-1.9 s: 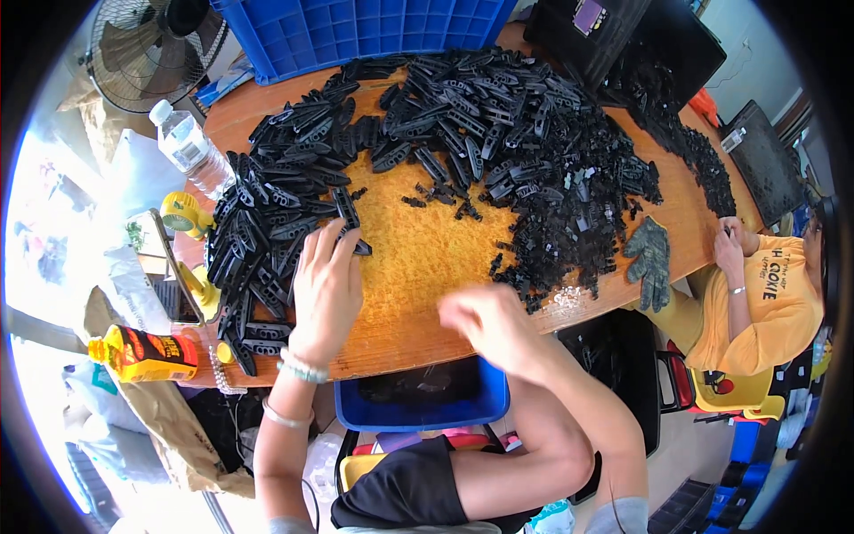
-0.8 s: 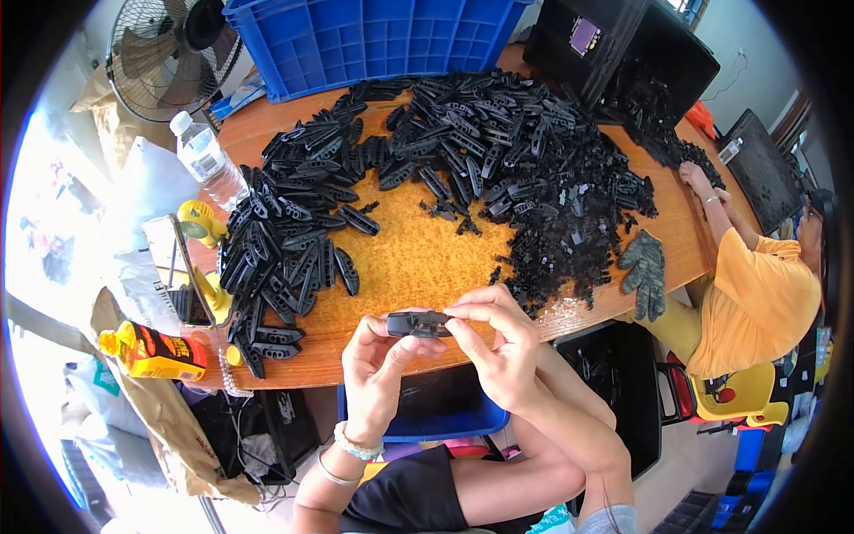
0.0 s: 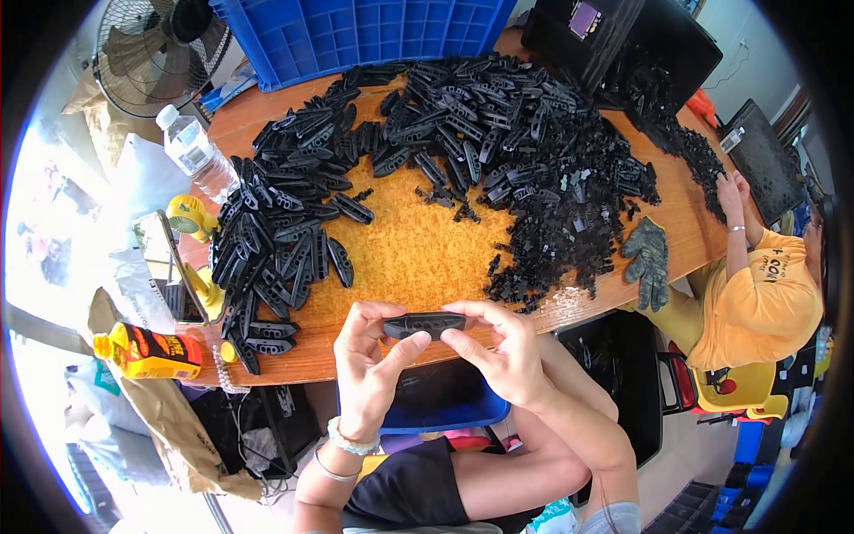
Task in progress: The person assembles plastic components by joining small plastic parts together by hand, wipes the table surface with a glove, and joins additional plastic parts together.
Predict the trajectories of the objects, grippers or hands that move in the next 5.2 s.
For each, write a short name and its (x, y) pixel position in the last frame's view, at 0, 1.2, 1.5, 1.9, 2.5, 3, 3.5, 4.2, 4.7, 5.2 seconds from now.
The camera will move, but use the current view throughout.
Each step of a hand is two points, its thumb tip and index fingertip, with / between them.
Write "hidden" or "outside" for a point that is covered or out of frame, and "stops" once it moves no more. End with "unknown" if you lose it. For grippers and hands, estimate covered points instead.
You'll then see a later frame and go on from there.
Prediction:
black plastic housing: (340, 262) (382, 306) (400, 329) (403, 327) hidden hidden hidden hidden hidden hidden
black plastic housing: (352, 208) (352, 208) (352, 208) (352, 208) (369, 238) (385, 265) (390, 292) hidden hidden hidden
black plastic housing: (320, 254) (320, 254) (320, 254) (320, 254) (320, 254) (320, 254) (320, 254) (315, 252) (358, 261) (423, 315)
small black plastic insert: hidden (438, 245) (413, 325) hidden hidden hidden hidden hidden hidden hidden
small black plastic insert: hidden hidden hidden hidden hidden (422, 206) (405, 286) hidden hidden hidden
small black plastic insert: hidden hidden hidden hidden hidden hidden hidden hidden (419, 221) (425, 324)
left hand: (422, 338)/(397, 312) (383, 322)/(377, 302) (406, 339)/(399, 318) (405, 340)/(395, 329) (349, 217)/(359, 197) (379, 283)/(377, 257) (396, 302)/(391, 278) (310, 251)/(300, 246) (341, 274)/(335, 272) (383, 316)/(404, 308)
right hand: (445, 336)/(445, 306) (449, 255)/(454, 246) (425, 328)/(429, 316) (422, 335)/(425, 308) (430, 276)/(437, 275) (434, 218)/(434, 210) (426, 302)/(416, 288) (421, 329)/(428, 321) (425, 233)/(430, 227) (449, 332)/(443, 325)

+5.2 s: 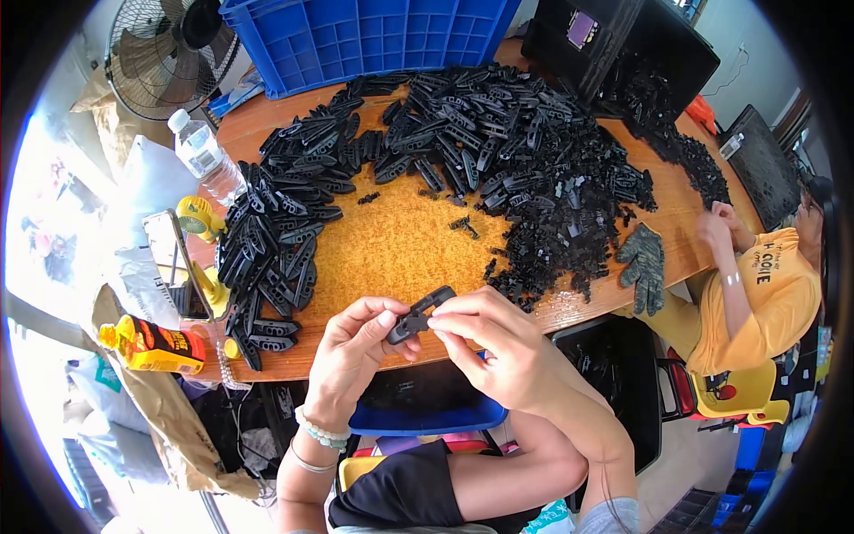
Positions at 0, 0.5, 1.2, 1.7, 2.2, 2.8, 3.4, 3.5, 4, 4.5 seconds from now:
black plastic housing: (420, 314) (410, 335) (420, 339) hidden hidden hidden hidden hidden hidden hidden
black plastic housing: (306, 284) (306, 284) (306, 284) (302, 280) (378, 295) (413, 326) (417, 343) (413, 345) (419, 385) hidden
black plastic housing: (299, 258) (299, 258) (299, 258) (299, 258) (299, 258) (299, 258) (299, 258) (299, 258) (299, 258) (321, 268)
small black plastic insert: (463, 227) (463, 227) (463, 227) (463, 227) (457, 246) (429, 324) (426, 339) hidden hidden hidden
left hand: (383, 313)/(402, 306) (411, 349)/(410, 321) (415, 350)/(399, 337) (306, 301)/(291, 282) (383, 315)/(379, 295) (420, 343)/(416, 321) (432, 358)/(418, 329) (429, 356)/(416, 331) (404, 363)/(392, 336) (325, 285)/(317, 271)
right hand: (445, 329)/(438, 321) (445, 350)/(437, 333) (437, 362)/(433, 326) (428, 368)/(423, 362) (470, 255)/(471, 248) (449, 335)/(446, 320) (450, 340)/(444, 329) (445, 349)/(436, 338) (445, 380)/(438, 359) (371, 203)/(369, 196)

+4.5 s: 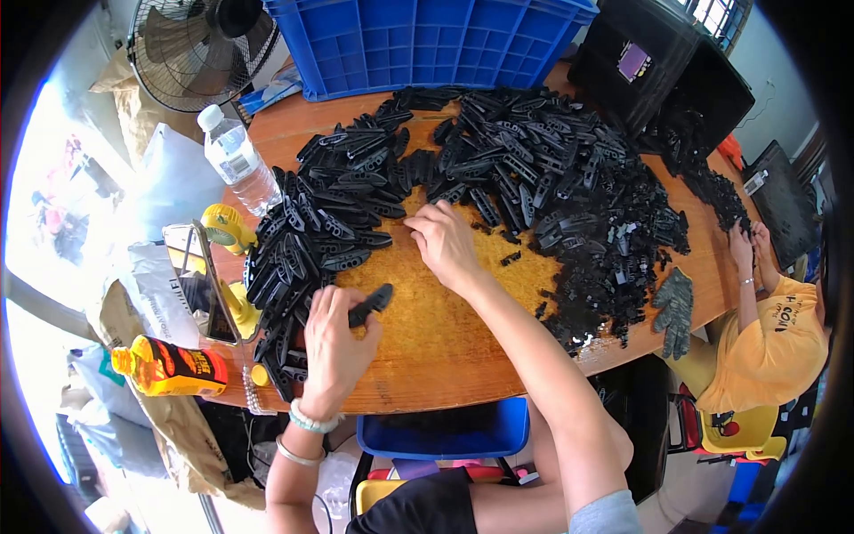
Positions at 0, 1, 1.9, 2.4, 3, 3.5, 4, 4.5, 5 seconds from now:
black plastic housing: (370, 304) (479, 394) hidden hidden hidden hidden hidden hidden hidden
black plastic housing: (307, 378) (307, 378) (302, 376) (407, 366) (473, 391) (463, 408) (461, 418) hidden hidden
black plastic housing: (314, 365) (314, 365) (314, 365) (314, 365) (314, 365) (314, 365) (314, 365) (336, 367) (421, 365)
small black plastic insert: (407, 222) (493, 389) hidden hidden hidden hidden hidden hidden hidden
small black plastic insert: (510, 258) (510, 258) (510, 258) (493, 309) (486, 389) (472, 406) hidden hidden hidden
small black plastic insert: hidden hidden hidden hidden hidden hidden hidden (509, 236) (461, 349)
left hand: (365, 316)/(358, 301) (475, 394)/(465, 362) (295, 395)/(289, 370) (398, 385)/(392, 365) (462, 406)/(455, 383) (469, 410)/(461, 390) (460, 423)/(456, 404) (322, 374)/(321, 358) (406, 376)/(411, 357)
right hand: (414, 227)/(412, 220) (493, 376)/(488, 361) (497, 344)/(492, 337) (497, 320)/(503, 315) (501, 392)/(502, 382) (491, 406)/(490, 400) (481, 418)/(483, 395) (515, 244)/(515, 244) (477, 350)/(466, 336)

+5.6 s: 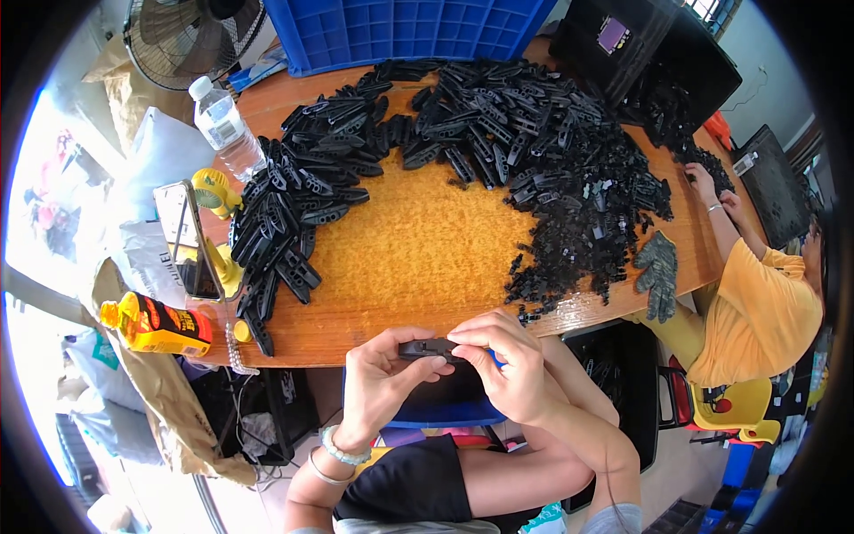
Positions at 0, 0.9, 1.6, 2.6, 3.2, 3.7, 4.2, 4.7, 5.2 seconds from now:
black plastic housing: (260, 334) (257, 335) (400, 317) (419, 356) (423, 374) (422, 370) hidden hidden hidden
bunch of black plastic housings: (276, 242) (276, 242) (276, 242) (276, 242) (276, 242) (276, 242) (297, 230) (387, 243) (394, 244)
small black plastic insert: hidden (454, 184) (450, 274) (430, 354) hidden hidden hidden hidden hidden
small black plastic insert: hidden hidden hidden hidden hidden hidden hidden (503, 241) (487, 311)
left hand: (436, 357)/(429, 334) (263, 348)/(247, 339) (398, 337)/(385, 315) (428, 367)/(417, 341) (422, 382)/(418, 368) (423, 380)/(413, 360) (316, 246)/(288, 216) (366, 270)/(352, 242) (422, 321)/(416, 303)
right hand: (457, 347)/(455, 334) (461, 193)/(458, 187) (475, 280)/(473, 278) (447, 354)/(445, 346) (446, 386)/(443, 358) (434, 384)/(433, 362) (533, 298)/(529, 289) (501, 249)/(502, 243) (507, 315)/(500, 304)

